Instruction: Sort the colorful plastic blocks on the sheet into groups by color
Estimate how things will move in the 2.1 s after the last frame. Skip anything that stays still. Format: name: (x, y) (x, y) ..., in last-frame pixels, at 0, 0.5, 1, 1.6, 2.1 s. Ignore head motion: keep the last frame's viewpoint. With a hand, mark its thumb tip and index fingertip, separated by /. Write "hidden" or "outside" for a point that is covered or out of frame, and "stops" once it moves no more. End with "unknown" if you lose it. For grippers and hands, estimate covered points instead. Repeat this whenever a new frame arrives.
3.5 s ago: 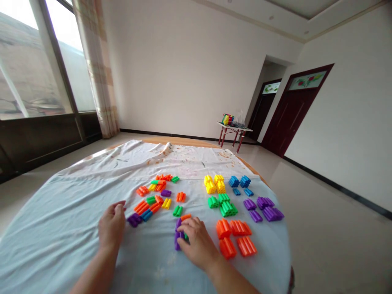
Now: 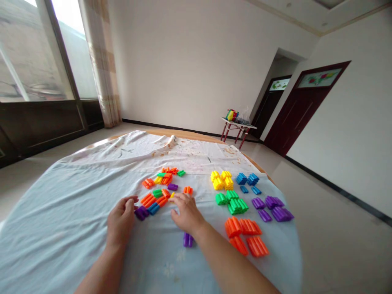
wide orange block: (148, 200) (153, 209) (183, 230) (176, 223) (176, 223)
orange double block: (166, 194) (177, 200) (189, 206) stops
blue double block: (154, 208) (172, 221) (193, 235) (185, 228) (185, 228)
green double block: (157, 194) (173, 207) (189, 221) (186, 214) (186, 214)
yellow double block: (173, 195) (181, 198) (191, 198) stops
left hand: (133, 200)/(138, 198) (130, 201)/(138, 200) (142, 200)/(146, 200) (163, 203)/(163, 201) unknown
right hand: (172, 211)/(168, 201) (142, 221)/(149, 205) (186, 230)/(182, 221) (187, 247)/(185, 220) (182, 252)/(183, 233)

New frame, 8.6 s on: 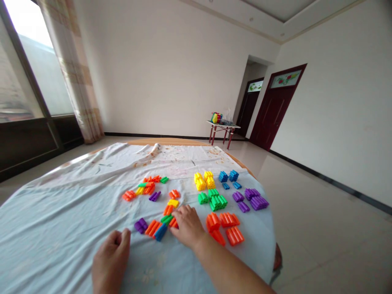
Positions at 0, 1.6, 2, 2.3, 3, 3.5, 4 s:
orange ribbed block: (174, 221) (167, 246) stops
left hand: (130, 230)/(121, 249) (131, 230)/(122, 248) (120, 229)/(117, 243) (112, 222)/(104, 217) (112, 220)/(104, 219) (127, 226)/(122, 225) (129, 224)/(124, 225)
right hand: (171, 229)/(172, 217) (164, 259)/(167, 245) (165, 255)/(167, 246) (166, 254)/(167, 245) (166, 255)/(167, 246) (162, 266)/(167, 243) (162, 260)/(167, 243)

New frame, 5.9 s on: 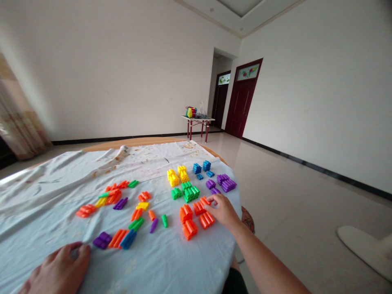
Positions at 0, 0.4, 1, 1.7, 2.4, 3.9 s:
orange ribbed block: (205, 203) (203, 206) (200, 209) (200, 209) (200, 209) hidden
wide orange block: (118, 239) (118, 239) (118, 239) (116, 243) (130, 278) (204, 219)
right hand: (207, 205)/(207, 202) (200, 208)/(201, 205) (139, 245)/(135, 238) (111, 253)/(112, 238) outside/(120, 278) (204, 225)/(195, 213)

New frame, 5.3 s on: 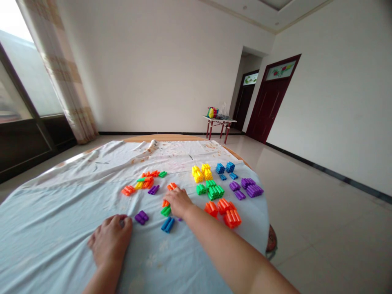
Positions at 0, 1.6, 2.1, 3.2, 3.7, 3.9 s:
orange double block: (166, 203) (169, 210) (219, 193) (231, 205) stops
right hand: (170, 204)/(164, 203) (167, 216)/(165, 204) (220, 200)/(213, 185) (240, 199)/(228, 192) (187, 203)/(179, 200) (176, 198)/(172, 193)

